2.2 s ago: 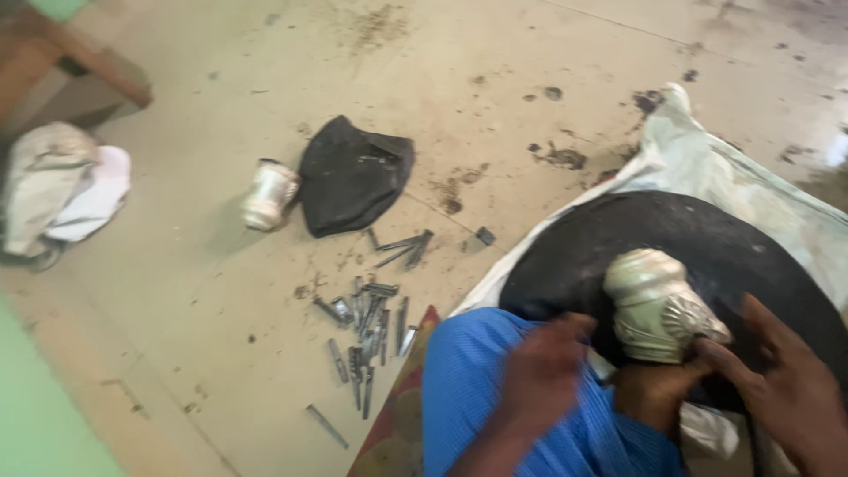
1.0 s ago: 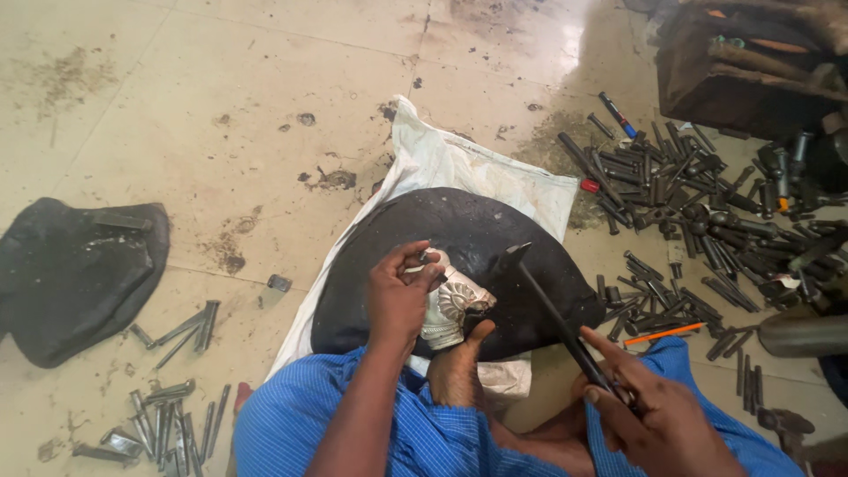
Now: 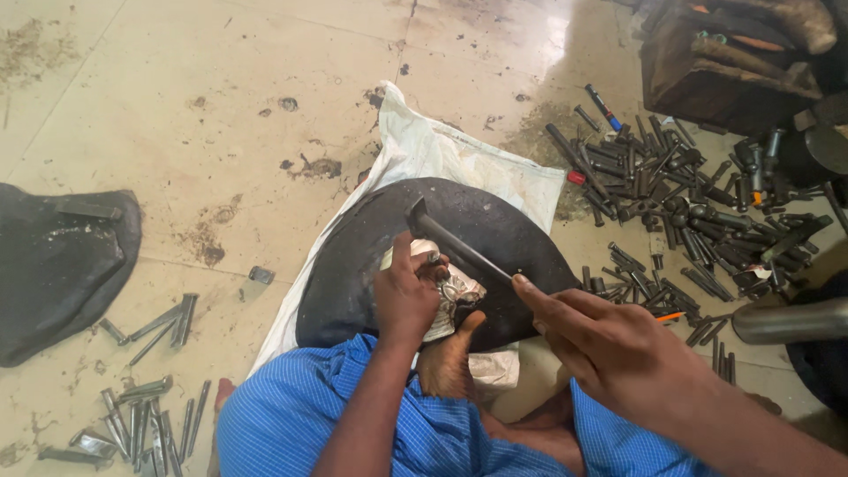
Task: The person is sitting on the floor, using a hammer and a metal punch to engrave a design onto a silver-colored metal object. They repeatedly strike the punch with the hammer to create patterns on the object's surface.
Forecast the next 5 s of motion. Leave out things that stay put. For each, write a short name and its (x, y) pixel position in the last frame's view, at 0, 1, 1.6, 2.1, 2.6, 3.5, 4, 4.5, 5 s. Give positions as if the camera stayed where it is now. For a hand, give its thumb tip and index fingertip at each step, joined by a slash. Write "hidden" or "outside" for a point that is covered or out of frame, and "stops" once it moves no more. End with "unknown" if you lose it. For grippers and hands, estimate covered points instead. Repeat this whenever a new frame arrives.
dark long-handled hammer: (484, 262) (465, 307) (474, 317) (476, 322) (471, 325) (489, 308) (421, 274) (421, 287) (468, 325)
small steel punch: (436, 261) (418, 287) (419, 298) hidden hidden (421, 275) (401, 269) (394, 274) (373, 265)
left hand: (438, 263)/(419, 232) (411, 296)/(404, 268) (423, 300)/(407, 275) (425, 301)/(408, 276) (425, 302)/(407, 274) (422, 282)/(420, 261) (404, 276)/(398, 250) (396, 280)/(386, 251) (360, 229)/(366, 218)
right hand: (549, 338)/(512, 270) (523, 368)/(494, 324) (531, 373)/(506, 337) (533, 380)/(510, 340) (531, 379)/(508, 345) (497, 345)/(502, 303) (441, 305)/(427, 262) (451, 326)/(438, 286) (444, 332)/(445, 327)

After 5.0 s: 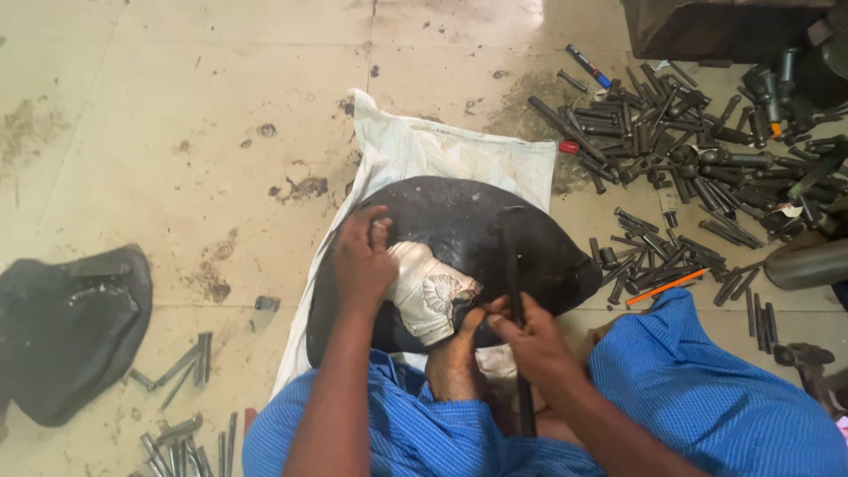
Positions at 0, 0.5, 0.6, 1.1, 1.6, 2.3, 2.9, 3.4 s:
dark long-handled hammer: (517, 307) (483, 296) (482, 295) (490, 298) (510, 318) (530, 365) (528, 368) (527, 372)
small steel punch: (400, 262) (375, 257) (375, 258) (380, 255) (372, 252) (324, 320) (385, 274) hidden
left hand: (379, 225)/(382, 212) (377, 263)/(380, 247) (378, 265)/(380, 248) (388, 258)/(391, 243) (379, 255)/(381, 241) (336, 311)/(325, 300) (408, 256)/(401, 241) (396, 307)/(366, 303)
right hand: (491, 320)/(492, 314) (465, 315)/(472, 301) (467, 320)/(479, 307) (480, 318)/(482, 305) (493, 333)/(485, 313) (528, 371)/(533, 344) (445, 330)/(484, 301) (446, 291)/(453, 257)

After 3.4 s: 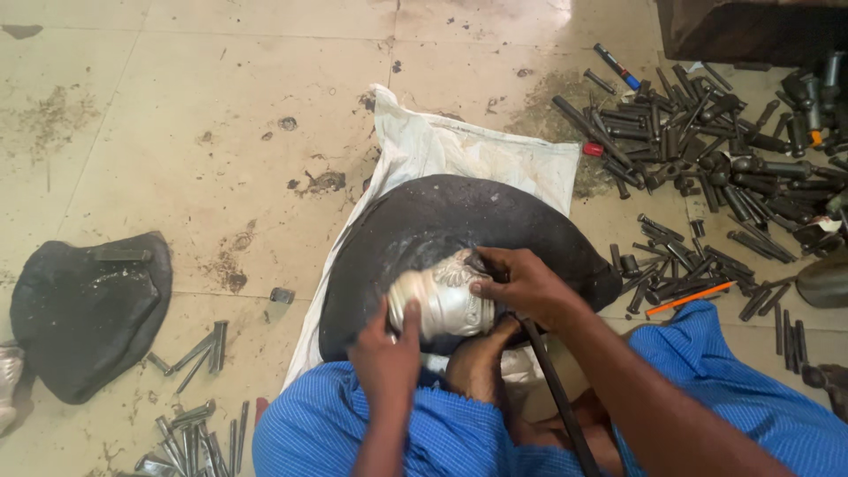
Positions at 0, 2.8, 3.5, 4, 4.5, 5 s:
embossed silver metal ornament: (444, 297) (474, 303) stops
dark long-handled hammer: (554, 384) (564, 353) (631, 311) (530, 279) (418, 239) (401, 261)
left hand: (416, 304)/(384, 298) outside (444, 267)/(439, 261) (449, 266)/(446, 265) (447, 270)/(442, 270) (444, 272)/(439, 272)
right hand: (471, 291)/(480, 255) (594, 371)/(591, 352) (676, 362)/(679, 306) (596, 318)/(589, 262) (506, 278)/(489, 226) (499, 289)/(469, 239)

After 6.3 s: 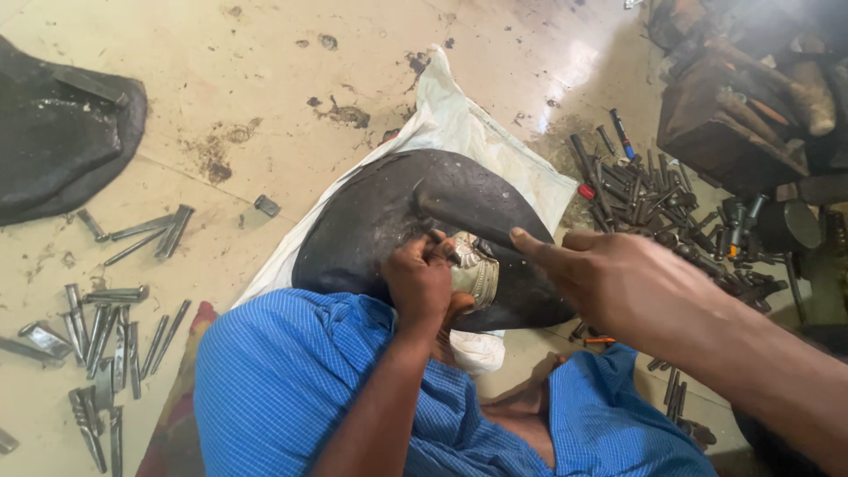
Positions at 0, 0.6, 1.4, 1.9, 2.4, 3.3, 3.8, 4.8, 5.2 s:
dark long-handled hammer: (490, 235) (492, 234) (502, 205) (551, 169) (553, 200) (541, 174) (523, 228) (505, 203) (508, 252)
dark slim metal punch: (435, 241) (433, 246) (450, 235) (457, 229) (444, 212) (456, 228) (457, 230) (443, 241) (438, 255)
left hand: (452, 240)/(444, 241) (450, 244)/(443, 244) (458, 233)/(450, 228) (463, 232)/(458, 228) (455, 213)/(452, 202) (470, 232)/(463, 233) (470, 234)/(462, 231) (459, 247)/(454, 244) (460, 250)/(459, 249)
right hand: (552, 280)/(514, 220) (563, 292)/(519, 231) (564, 263)/(539, 217) (583, 233)/(572, 205) (591, 247)/(581, 206) (586, 250)/(571, 198) (581, 284)/(558, 237) (574, 278)/(542, 229) (581, 303)/(531, 246)

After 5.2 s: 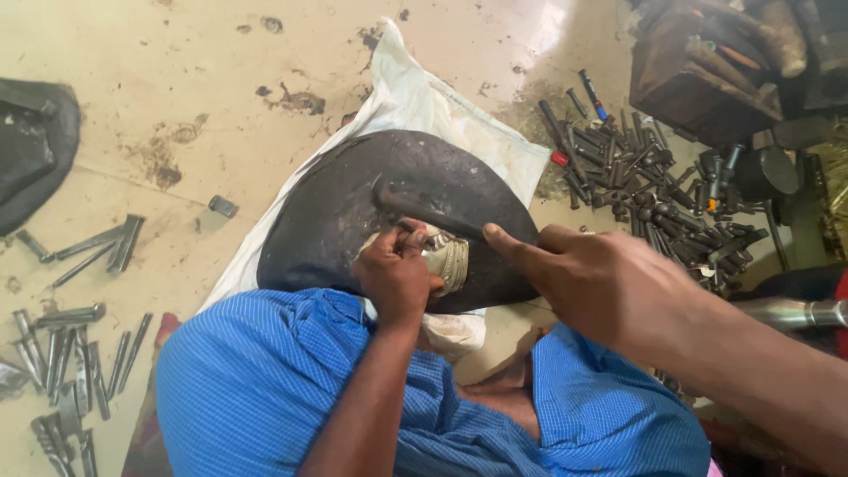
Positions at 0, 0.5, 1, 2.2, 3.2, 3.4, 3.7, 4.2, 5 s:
dark long-handled hammer: (464, 228) (456, 219) (461, 227) (529, 349) (530, 231) (489, 182) (472, 140) (471, 87) (442, 185)
dark slim metal punch: (401, 238) (404, 241) (405, 245) (380, 207) (419, 198) (421, 197) (417, 199) (411, 206) (400, 216)
left hand: (423, 231)/(422, 229) (424, 234)/(424, 232) (427, 234)/(425, 231) (402, 219)/(400, 210) (430, 212)/(424, 206) (432, 213)/(425, 205) (427, 215)/(423, 209) (421, 215)/(415, 210) (416, 223)/(409, 219)
right hand: (543, 273)/(486, 219) (544, 285)/(499, 228) (550, 305)/(510, 239) (538, 371)/(531, 355) (555, 282)/(554, 237) (528, 223)/(516, 178) (508, 184)/(492, 157) (503, 145)/(491, 99) (500, 230)/(468, 188)

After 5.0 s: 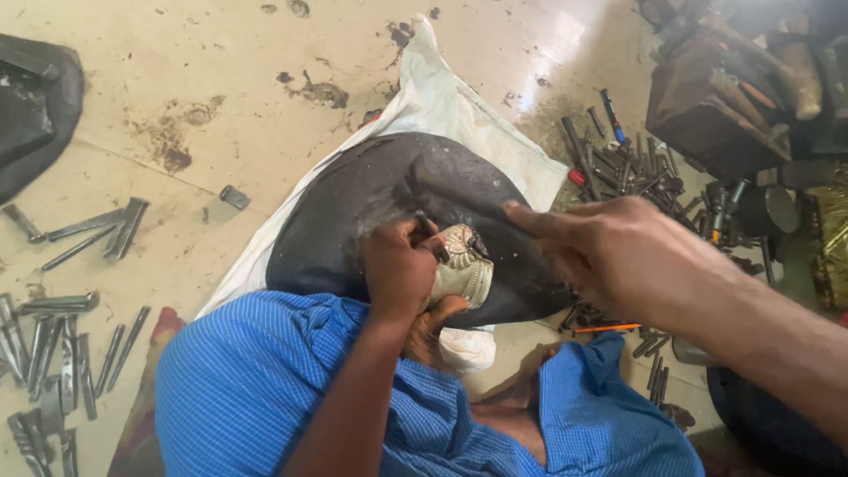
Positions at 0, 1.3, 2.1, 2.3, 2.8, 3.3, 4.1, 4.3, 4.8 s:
embossed silver metal ornament: (458, 269) (458, 269) (458, 269) (458, 269) (440, 271) (436, 268) (440, 259) (442, 257) (433, 261)
dark long-handled hammer: (488, 208) (526, 154) (545, 182) (545, 211) (530, 300) (531, 325) (512, 262) (509, 285) (505, 294)
dark slim metal punch: (428, 229) (439, 222) (455, 216) (460, 213) (379, 214) (305, 228) (374, 244) (390, 197) (391, 193)
left hand: (444, 239)/(436, 233) (449, 232)/(443, 226) (461, 228)/(452, 226) (468, 229)/(454, 214) (388, 212)/(391, 220) (321, 231)/(322, 224) (389, 251)/(378, 241) (398, 200)/(391, 189) (397, 188)/(403, 201)
right hand: (546, 263)/(513, 214) (567, 214)/(555, 170) (582, 238)/(574, 211) (583, 257)/(567, 220) (506, 306)/(510, 298) (518, 345)/(510, 334) (490, 272)/(491, 266) (489, 293)/(492, 283) (485, 304)/(483, 297)

